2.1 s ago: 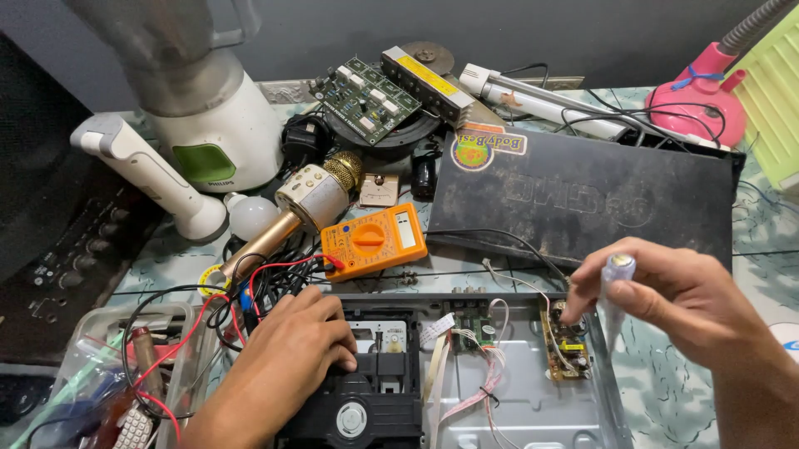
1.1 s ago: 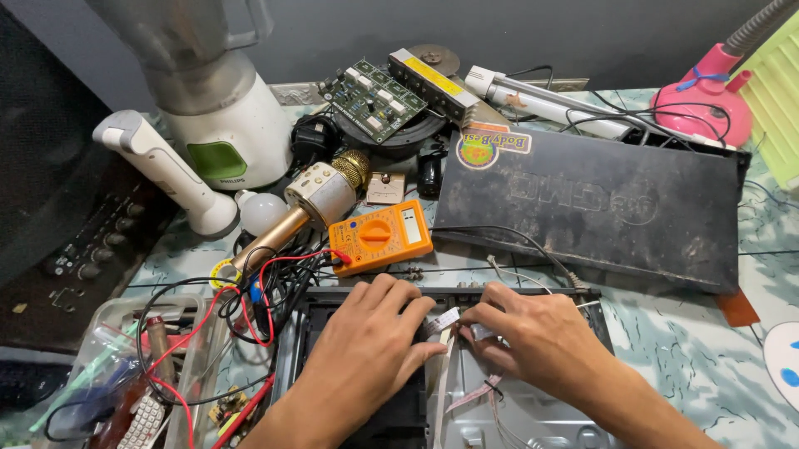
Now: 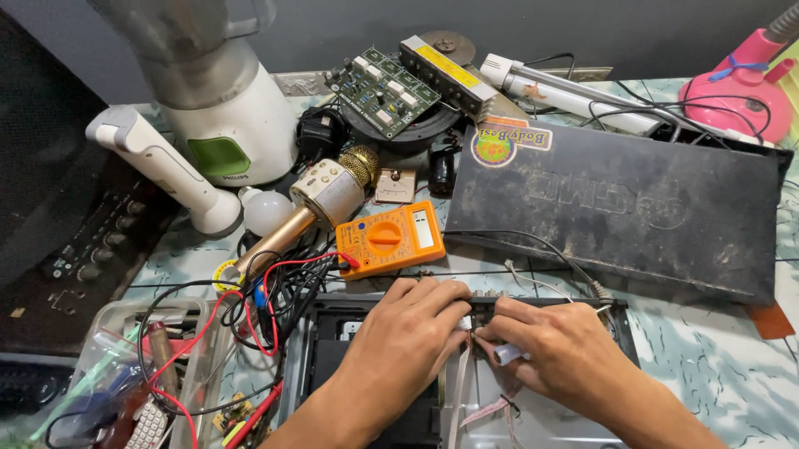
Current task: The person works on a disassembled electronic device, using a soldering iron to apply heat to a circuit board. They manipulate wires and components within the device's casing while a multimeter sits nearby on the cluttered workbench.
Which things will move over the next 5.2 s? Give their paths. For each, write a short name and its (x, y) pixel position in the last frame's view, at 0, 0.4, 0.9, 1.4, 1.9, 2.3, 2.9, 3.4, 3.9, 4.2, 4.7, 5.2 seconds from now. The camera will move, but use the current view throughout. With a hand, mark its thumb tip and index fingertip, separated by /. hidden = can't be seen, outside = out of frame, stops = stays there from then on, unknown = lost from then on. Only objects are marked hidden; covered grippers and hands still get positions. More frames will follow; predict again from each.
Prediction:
clear-handled screwdriver: (509, 353) (510, 356) (510, 356) (513, 359) (512, 363) (510, 377) (513, 365) (504, 368) (526, 342) (533, 370) (566, 322) (549, 324)
left hand: (466, 338)/(465, 314) (466, 334)/(463, 324) (469, 335)/(465, 314) (468, 332)/(459, 321) (465, 327)/(456, 326) (462, 329)/(455, 328) (464, 329)/(456, 332) (452, 328)/(456, 333) (466, 330)/(455, 330) (469, 333)/(456, 326) (468, 332)/(459, 322) (465, 332)/(460, 318)
right hand: (504, 351)/(489, 340) (504, 348)/(483, 337) (485, 339)/(486, 331) (494, 343)/(482, 331) (495, 344)/(484, 332) (484, 348)/(477, 340) (492, 348)/(486, 333) (485, 349)/(483, 337) (518, 339)/(505, 320) (512, 389)/(508, 382) (546, 331)/(526, 313) (525, 330)/(536, 318)

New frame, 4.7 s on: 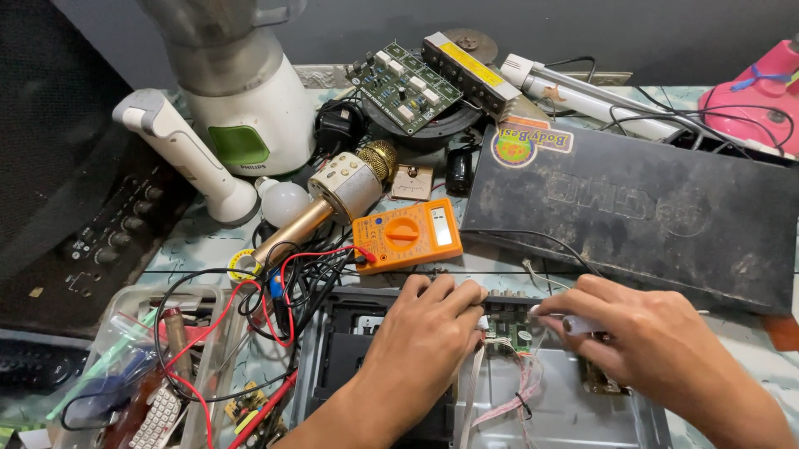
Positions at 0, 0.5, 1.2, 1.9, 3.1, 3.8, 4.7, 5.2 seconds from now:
clear-handled screwdriver: (581, 324) (563, 326) (558, 338) (636, 285) (559, 339) (557, 341) (563, 347) (561, 346)
right hand: (560, 333)/(540, 314) (539, 331)/(551, 320) (557, 332)/(532, 320) (560, 326)/(533, 318) (540, 333)/(540, 320) (546, 331)/(538, 315) (559, 329)/(540, 319) (558, 326)/(535, 319)

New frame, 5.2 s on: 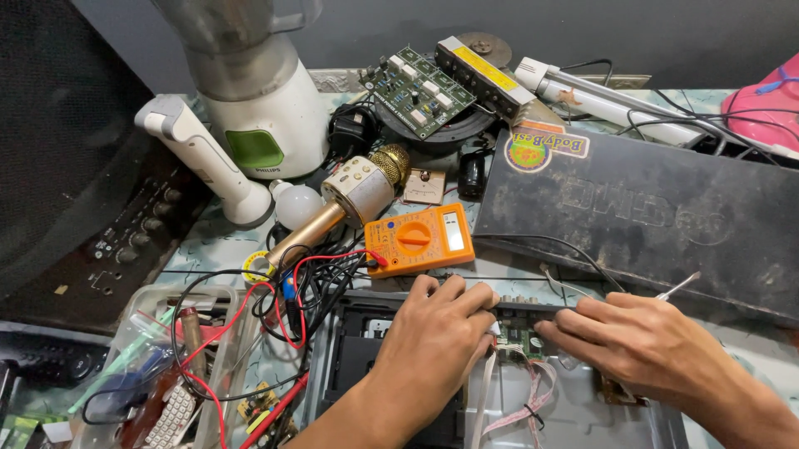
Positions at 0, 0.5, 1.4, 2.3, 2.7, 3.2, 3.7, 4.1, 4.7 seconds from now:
clear-handled screwdriver: (574, 355) (610, 285) (603, 282) (584, 371) (559, 355) (574, 319) (567, 322) (563, 324) (560, 324)
left hand: (497, 338)/(486, 332) (495, 333)/(479, 337) (493, 331)/(476, 341) (490, 339)/(494, 326) (481, 340)/(487, 321) (513, 350)/(484, 332) (510, 325)/(490, 340) (510, 326)/(483, 329) (504, 325)/(478, 317)
right hand: (571, 334)/(548, 327) (570, 347)/(570, 346) (559, 356)/(567, 351) (585, 383)/(567, 363) (548, 371)/(550, 358) (551, 324)/(548, 298) (584, 331)/(545, 304) (580, 336)/(546, 305) (571, 331)/(547, 306)

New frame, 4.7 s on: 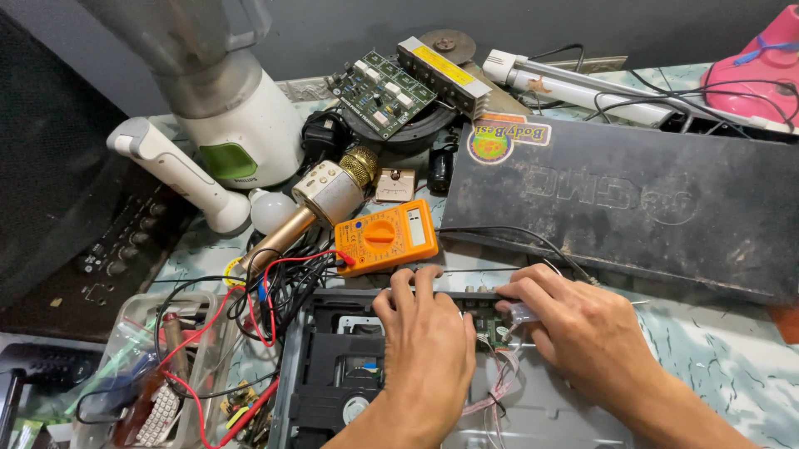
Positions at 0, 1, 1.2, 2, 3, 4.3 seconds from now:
clear-handled screwdriver: (524, 313) (522, 316) (523, 316) (521, 319) (527, 321) (501, 360)
white flat ribbon cable: hidden (456, 317) (457, 319) (452, 314) (409, 332) (423, 354)
left hand: (470, 316)/(447, 310) (465, 314)/(454, 322) (465, 316)/(456, 326) (471, 312)/(450, 319) (398, 316)/(389, 323) (425, 354)/(426, 354)
right hand: (537, 319)/(510, 296) (552, 314)/(518, 303) (555, 324)/(519, 303) (555, 322)/(518, 305) (564, 325)/(507, 285) (499, 356)/(472, 341)

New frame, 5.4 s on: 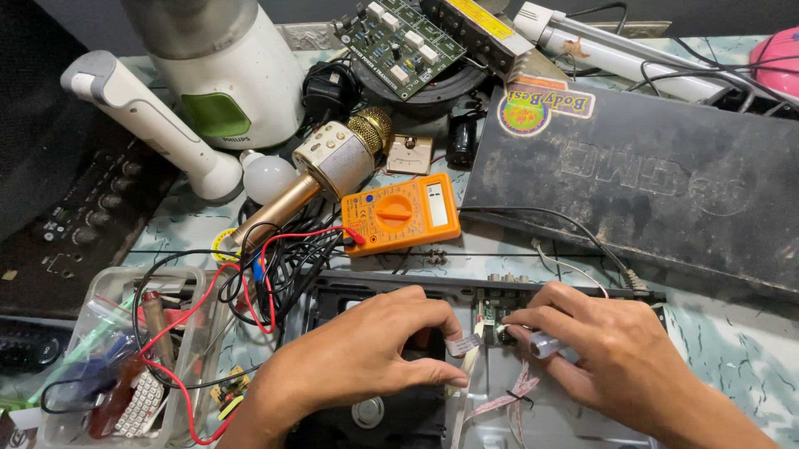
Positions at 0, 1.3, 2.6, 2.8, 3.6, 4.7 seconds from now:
clear-handled screwdriver: (547, 343) (580, 337) (588, 344) (579, 356) (576, 368) (580, 317)
white flat ribbon cable: (461, 345) (446, 349) (485, 318) (489, 319) (485, 314) (481, 308)
left hand: (460, 383)/(452, 345) (460, 386)/(448, 353) (508, 389)/(467, 321) (488, 346)/(469, 324) (495, 328)/(464, 321) (483, 321)/(461, 329)
right hand: (537, 343)/(510, 325) (553, 327)/(528, 309) (539, 325)/(538, 311) (538, 341)/(530, 326) (595, 361)/(533, 340) (568, 305)/(546, 285)

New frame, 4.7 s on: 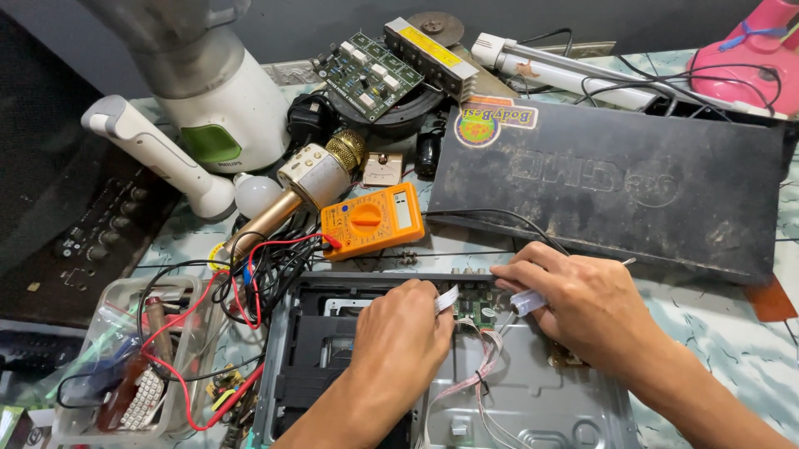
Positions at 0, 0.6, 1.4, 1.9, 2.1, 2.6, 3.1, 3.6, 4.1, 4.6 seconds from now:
left hand: (447, 311)/(429, 320) (443, 327)/(437, 312) (432, 322)/(430, 316) (437, 314)/(428, 315) (438, 316)/(429, 316) (439, 316)/(427, 313) (443, 321)/(433, 305) (449, 317)/(449, 312) (445, 326)/(438, 323) (448, 316)/(433, 319)

